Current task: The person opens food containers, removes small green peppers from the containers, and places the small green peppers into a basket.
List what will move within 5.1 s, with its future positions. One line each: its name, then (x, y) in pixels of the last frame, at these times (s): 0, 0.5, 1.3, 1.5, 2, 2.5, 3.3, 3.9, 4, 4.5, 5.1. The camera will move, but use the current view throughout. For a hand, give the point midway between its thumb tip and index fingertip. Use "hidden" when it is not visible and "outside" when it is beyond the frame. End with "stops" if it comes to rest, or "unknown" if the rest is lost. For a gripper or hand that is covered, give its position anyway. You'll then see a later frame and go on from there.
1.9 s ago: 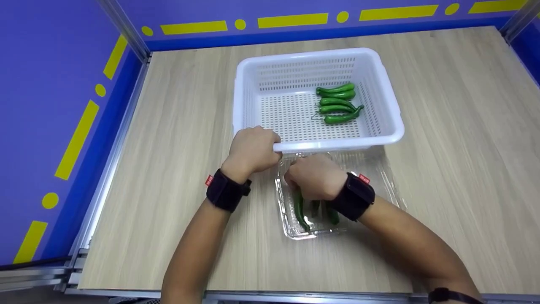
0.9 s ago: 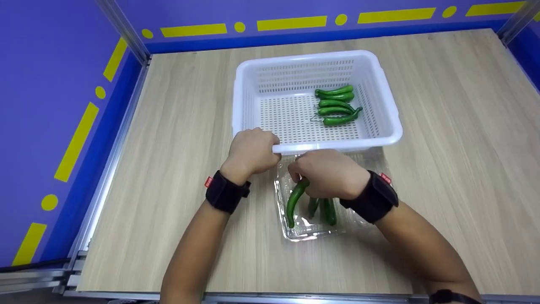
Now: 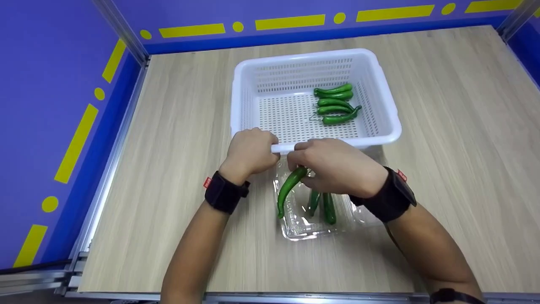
small green pepper: (287, 187) (281, 177) (281, 152) (279, 151) (278, 153) (277, 154) (288, 139) (287, 139) (286, 140) (283, 144) (280, 148)
right hand: (304, 178) (300, 173) (304, 153) (303, 153) (301, 156) (300, 157) (311, 144) (311, 145) (309, 146) (305, 148) (303, 152)

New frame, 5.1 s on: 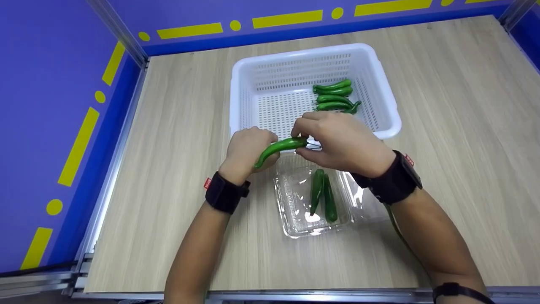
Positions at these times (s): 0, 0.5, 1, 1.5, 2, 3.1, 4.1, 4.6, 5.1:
small green pepper: (278, 146) (283, 143) (295, 127) (305, 121) (315, 118) (327, 121) (330, 121) (333, 122) (333, 125)
right hand: (301, 149) (304, 145) (315, 133) (323, 125) (332, 123) (352, 128) (350, 123) stops

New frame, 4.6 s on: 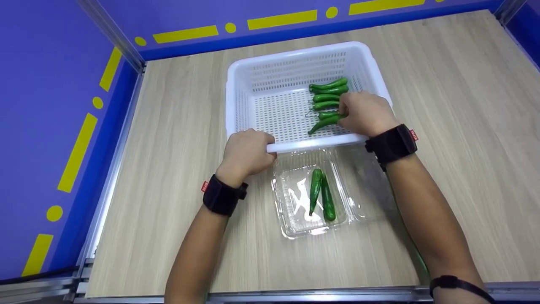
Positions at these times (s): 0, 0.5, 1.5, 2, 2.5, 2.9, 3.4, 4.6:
right hand: (346, 122) (347, 121) (339, 119) (338, 115) (327, 131) (319, 133) (309, 163) (311, 202)

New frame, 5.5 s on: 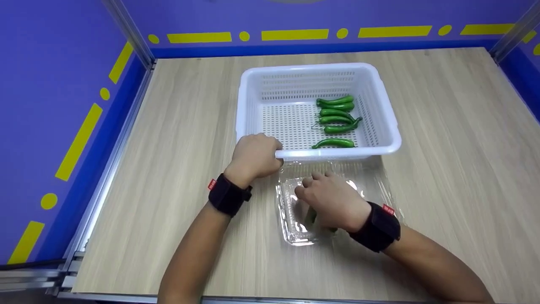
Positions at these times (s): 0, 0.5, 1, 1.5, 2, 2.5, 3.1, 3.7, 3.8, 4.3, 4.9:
small green pepper: (310, 215) (310, 215) (310, 217) (312, 219) (311, 219) (307, 212) (305, 202) (308, 185) (310, 182) (317, 171) (319, 164)
right hand: (316, 212) (320, 212) (317, 215) (317, 212) (315, 212) (314, 202) (316, 193) (322, 180) (321, 179) (330, 167) (332, 162)

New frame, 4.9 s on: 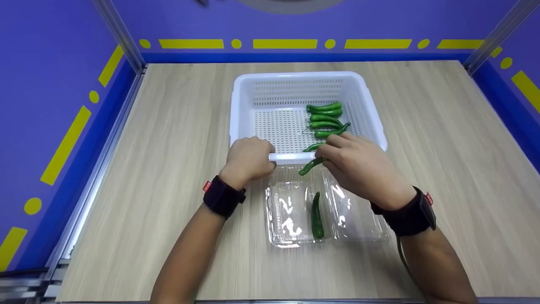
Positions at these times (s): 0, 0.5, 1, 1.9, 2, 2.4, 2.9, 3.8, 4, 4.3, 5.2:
small green pepper: (314, 163) (323, 145) (329, 135) (329, 128) (327, 128) (325, 135) (325, 137) (333, 140) stops
right hand: (324, 163) (336, 147) (343, 136) (341, 127) (340, 128) (342, 133) (340, 132) (337, 130) (336, 130) (334, 125) (326, 147)

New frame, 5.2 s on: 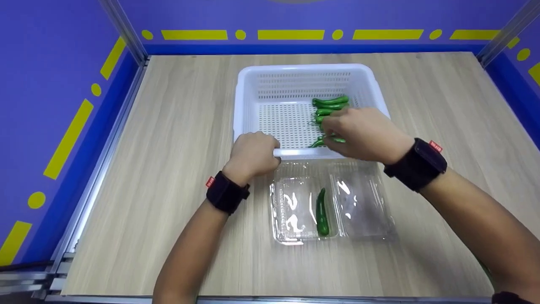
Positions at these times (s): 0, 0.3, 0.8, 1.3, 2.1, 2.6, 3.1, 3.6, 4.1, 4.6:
small green pepper: (321, 213) (321, 213) (321, 213) (321, 213) (315, 227) (317, 224) (306, 223) (304, 222) (301, 218) (302, 207)
right hand: (333, 143) (328, 162) (325, 192) (324, 205) (315, 210) (319, 217) (311, 219) (310, 219) (309, 214) (313, 206)

